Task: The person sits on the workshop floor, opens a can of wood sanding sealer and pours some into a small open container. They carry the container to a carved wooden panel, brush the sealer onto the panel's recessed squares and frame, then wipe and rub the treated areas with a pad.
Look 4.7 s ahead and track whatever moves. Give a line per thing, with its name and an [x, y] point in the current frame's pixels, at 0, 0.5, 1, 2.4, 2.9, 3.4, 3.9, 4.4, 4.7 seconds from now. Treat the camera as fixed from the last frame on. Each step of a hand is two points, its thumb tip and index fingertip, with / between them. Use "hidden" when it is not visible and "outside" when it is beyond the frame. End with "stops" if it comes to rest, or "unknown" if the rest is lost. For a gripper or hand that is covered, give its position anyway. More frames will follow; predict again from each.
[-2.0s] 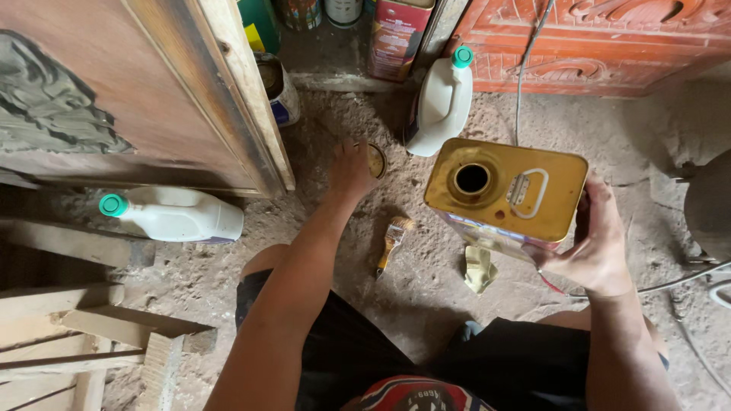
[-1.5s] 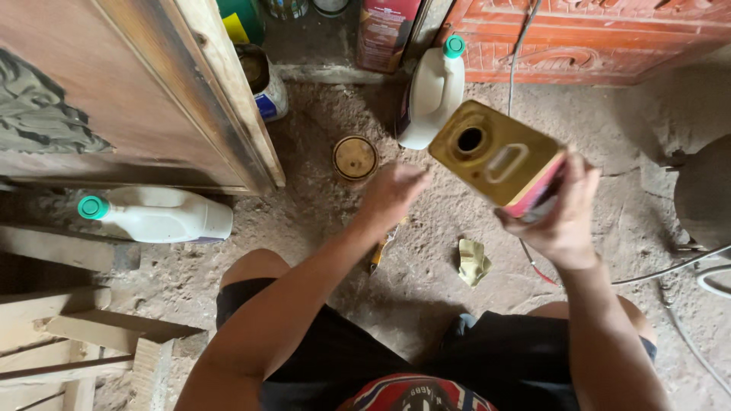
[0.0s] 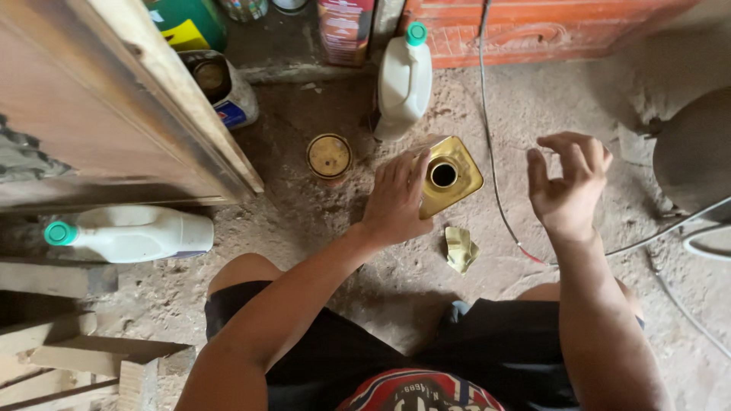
Davies sanding sealer can: [443, 178] [448, 177] [442, 180] [412, 158] [404, 175] [436, 177] [441, 182] [445, 188] [424, 194]
left hand: [426, 212]/[425, 148] [432, 215]/[431, 148] [415, 219]/[416, 153] [393, 196]/[378, 139] [406, 196]/[366, 169] [434, 222]/[411, 165] [420, 227]/[413, 161] [414, 230]/[422, 174] [381, 223]/[406, 167]
right hand: [532, 151]/[540, 148] [523, 150]/[531, 146] [513, 150]/[520, 143] [491, 151]/[493, 147] [472, 184]/[483, 159] [477, 172]/[484, 150] [493, 164]/[502, 143] [499, 162]/[507, 143] [482, 158]/[490, 138]

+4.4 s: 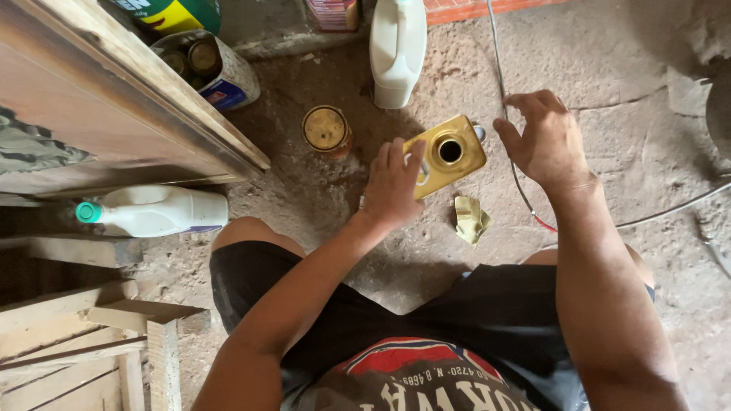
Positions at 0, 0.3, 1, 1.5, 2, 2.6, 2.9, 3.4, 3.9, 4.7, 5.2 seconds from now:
Davies sanding sealer can: [445, 155] [423, 162] [430, 162] [421, 150] [437, 118] [429, 152] [427, 154] [432, 141] [411, 128] [386, 97] [367, 80]
round gold tin lid: [324, 128] [324, 128] [324, 128] [324, 128] [325, 118] [340, 118] [339, 119] [339, 119] [331, 119] [298, 149] [278, 167]
left hand: [416, 199]/[419, 141] [381, 193]/[402, 135] [407, 200]/[380, 141] [387, 146]/[387, 152] [340, 135]/[306, 110] [324, 137]/[308, 103] [333, 141]/[309, 104] [329, 131]/[310, 104] [332, 147]/[301, 108] [287, 191]/[271, 152] [295, 185]/[292, 153]
right hand: [499, 124]/[509, 102] [480, 120]/[490, 97] [505, 94]/[507, 79] [419, 214]/[444, 145] [473, 164]/[505, 104] [462, 202]/[474, 124] [459, 181]/[465, 112] [451, 158]/[469, 116] [427, 133]/[436, 104] [387, 67]/[400, 72] [334, 64]/[363, 65]

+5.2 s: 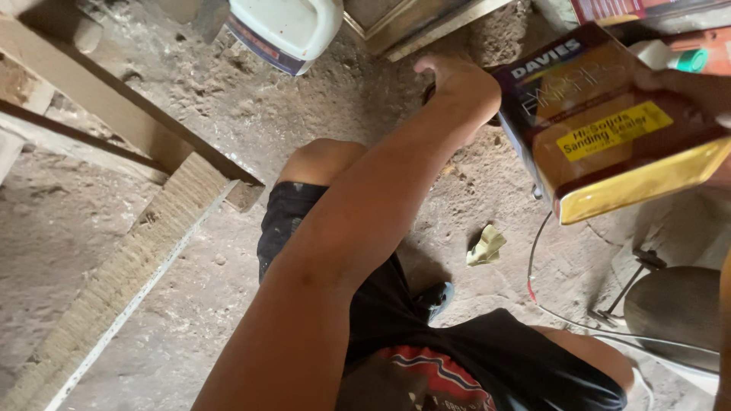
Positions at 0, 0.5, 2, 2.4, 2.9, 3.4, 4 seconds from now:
Davies sanding sealer can: [605, 123] [604, 98] [560, 167] [541, 189] [601, 193] [641, 193] [639, 180]
round gold tin lid: [429, 94] [429, 100] hidden [510, 90] [504, 99] stops
left hand: [454, 141]/[467, 101] [459, 151]/[469, 111] [441, 143]/[452, 86] [479, 123]/[499, 44] [479, 126]/[503, 61] stops
right hand: [615, 86]/[606, 101] [597, 63]/[597, 61] [582, 212]/[626, 148] [543, 246]/[602, 205] [582, 251]/[663, 228] [608, 246]/[717, 241] [593, 243]/[707, 232]

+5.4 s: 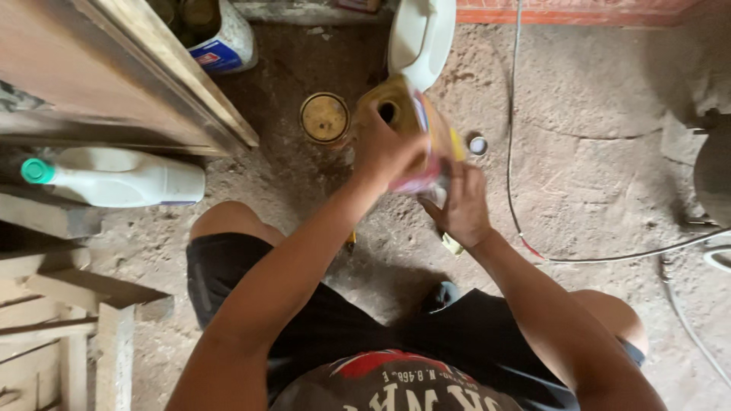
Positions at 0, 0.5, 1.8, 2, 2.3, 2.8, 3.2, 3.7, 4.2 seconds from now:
Davies sanding sealer can: [411, 135] [417, 141] [418, 151] [419, 149] [419, 141] [409, 155] [37, 174] outside [171, 180]
small silver can cap: [477, 145] [471, 143] [430, 138] [426, 139] [420, 141] [420, 141] outside outside [161, 154]
left hand: [429, 137]/[384, 99] [418, 193]/[399, 122] [427, 198]/[406, 126] [427, 195]/[406, 122] [415, 188]/[386, 120] [415, 205]/[397, 124] [91, 281]/outside outside [165, 230]/[114, 153]
right hand: [415, 199]/[446, 157] [452, 147]/[469, 107] [425, 149]/[426, 131] [421, 141]/[425, 128] [435, 112]/[449, 92] [428, 88]/[453, 60] [442, 125]/[454, 98] [380, 114]/[385, 83] [381, 105]/[390, 75]

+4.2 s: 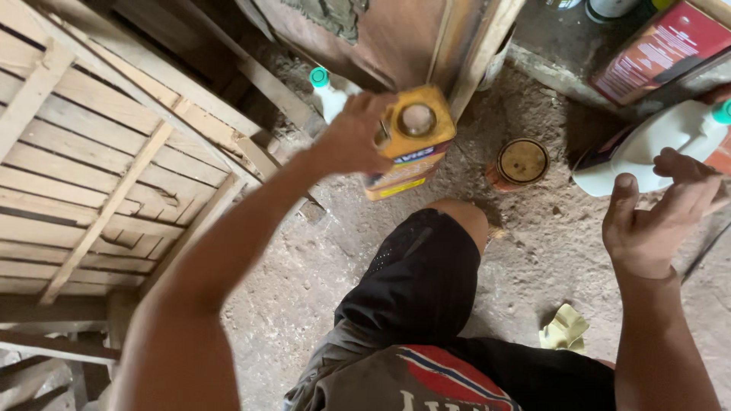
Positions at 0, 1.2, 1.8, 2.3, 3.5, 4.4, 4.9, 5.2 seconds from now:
Davies sanding sealer can: [409, 139] [386, 155] stops
round gold tin lid: [523, 161] [523, 161] [523, 161] [541, 172] [526, 282] stops
small orange tin: [506, 175] [506, 175] hidden hidden [532, 167] [588, 211] [578, 224] [573, 225]
small silver can cap: [416, 119] [396, 140] stops
orange-handled paintbrush: [495, 233] [495, 233] [506, 247] [666, 275] [659, 221] [607, 214] [633, 235] [651, 250]
white jug with green cap: [335, 96] [362, 106] [358, 121] stops
left hand: [382, 170]/[394, 100] [350, 116]/[351, 111] [539, 179]/[557, 135] [525, 178]/[549, 139] [561, 208]/[517, 163] [599, 214]/[606, 174] [584, 257]/[594, 191] [654, 300]/[681, 270]
right hand: [629, 185]/[658, 167] [565, 228]/[573, 209] [478, 269]/[475, 257] [665, 266]/[676, 266] [674, 216]/[682, 214] [594, 208]/[610, 207] [689, 375]/[692, 371] [595, 330]/[623, 320]

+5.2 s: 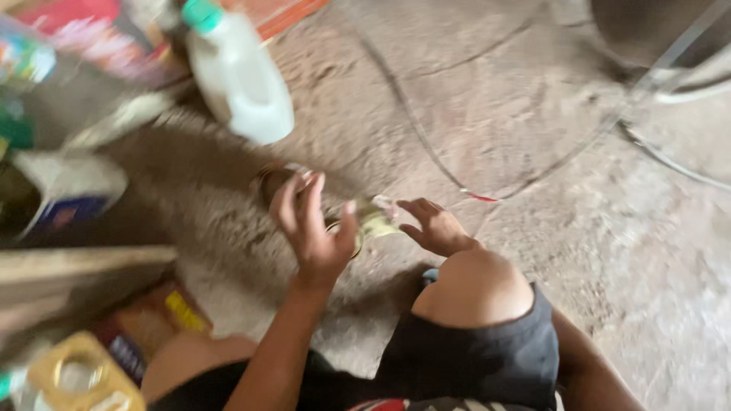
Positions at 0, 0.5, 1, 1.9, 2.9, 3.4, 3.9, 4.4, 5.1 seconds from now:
orange-handled paintbrush: [294, 178] [319, 181] hidden hidden hidden hidden hidden hidden hidden
gray air hose: [680, 166] [680, 166] [680, 166] outside outside outside outside outside outside
left hand: [346, 199]/[314, 173] [499, 269]/[506, 262] [594, 290]/[591, 241] outside outside unknown
right hand: [390, 222]/[388, 193] [513, 243]/[517, 227] [680, 251]/[700, 228] outside outside unknown

